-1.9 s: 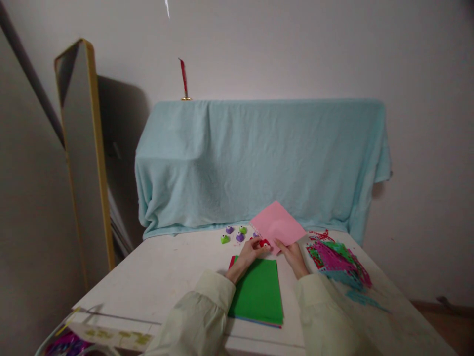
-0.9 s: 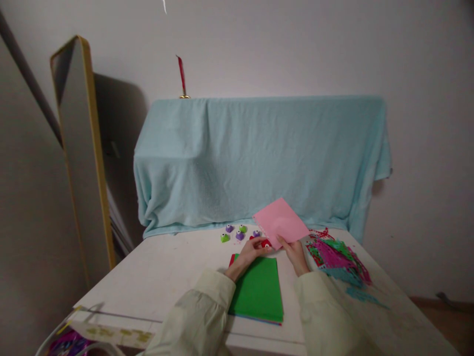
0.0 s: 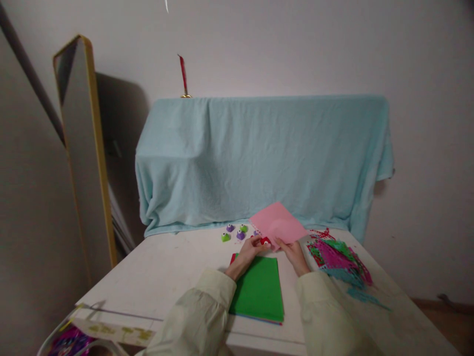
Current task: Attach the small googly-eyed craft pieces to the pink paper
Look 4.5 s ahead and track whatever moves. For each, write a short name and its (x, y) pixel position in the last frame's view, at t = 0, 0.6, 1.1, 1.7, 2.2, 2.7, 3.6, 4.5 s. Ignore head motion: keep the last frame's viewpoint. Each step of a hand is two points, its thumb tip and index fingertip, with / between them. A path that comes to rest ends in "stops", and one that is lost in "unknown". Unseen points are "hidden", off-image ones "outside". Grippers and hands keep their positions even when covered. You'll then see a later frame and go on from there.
red googly-eyed craft piece: (265, 241) (265, 243) (265, 243) (262, 243) (263, 242) (265, 240) (259, 237) (253, 240)
left hand: (271, 247)/(271, 240) (271, 248)/(271, 243) (270, 248)/(269, 243) (266, 244)/(266, 244) (270, 247)/(268, 243) (270, 245)/(269, 237) (265, 240)/(265, 235) (263, 237)/(262, 241)

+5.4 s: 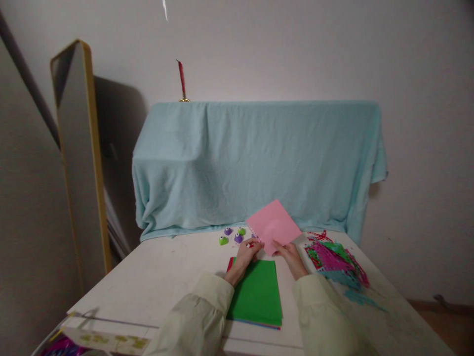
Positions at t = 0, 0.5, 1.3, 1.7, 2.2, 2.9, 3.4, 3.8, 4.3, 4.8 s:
right hand: (274, 244)/(271, 242) (275, 245)/(276, 233) (276, 243)/(278, 232) (277, 242)/(279, 232) (276, 243)/(277, 237) (276, 243)/(276, 236) (276, 243)/(276, 235) (276, 244)/(276, 234) (276, 243)/(274, 238) (275, 243)/(274, 241)

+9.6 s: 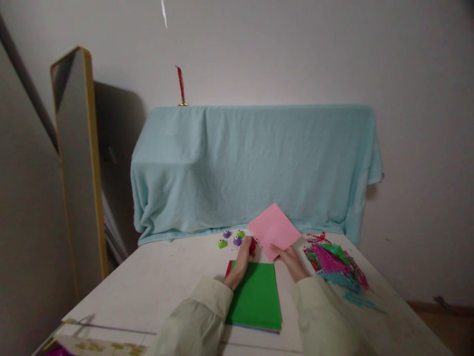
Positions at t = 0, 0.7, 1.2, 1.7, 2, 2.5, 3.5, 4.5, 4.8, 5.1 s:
pink paper sheet: (274, 230) (282, 226) (282, 225) (283, 226) (283, 225) (283, 228) (281, 229) (280, 230) (278, 230) (276, 232)
right hand: (273, 247)/(272, 241) (278, 243)/(280, 251) (278, 242)/(277, 248) (279, 242)/(277, 246) (279, 242)/(277, 246) (279, 242)/(277, 247) (274, 245)/(276, 248) (271, 248)/(269, 248) (270, 249)/(269, 250) (268, 250)/(266, 250)

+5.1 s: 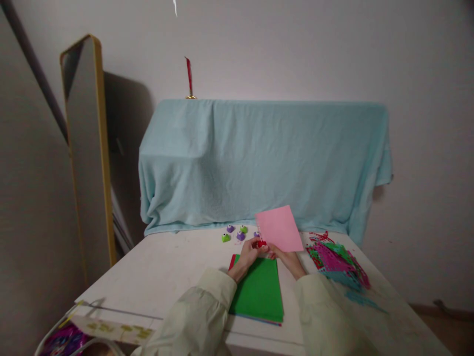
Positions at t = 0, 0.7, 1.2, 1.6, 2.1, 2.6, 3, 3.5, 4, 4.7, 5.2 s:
right hand: (271, 246)/(269, 246) (275, 243)/(275, 247) (278, 241)/(278, 244) (278, 241)/(279, 244) (276, 242)/(276, 246) (276, 242)/(276, 244) (276, 242)/(275, 244) (276, 243)/(275, 241) (276, 243)/(274, 240) (275, 243)/(272, 242) (273, 244)/(271, 244)

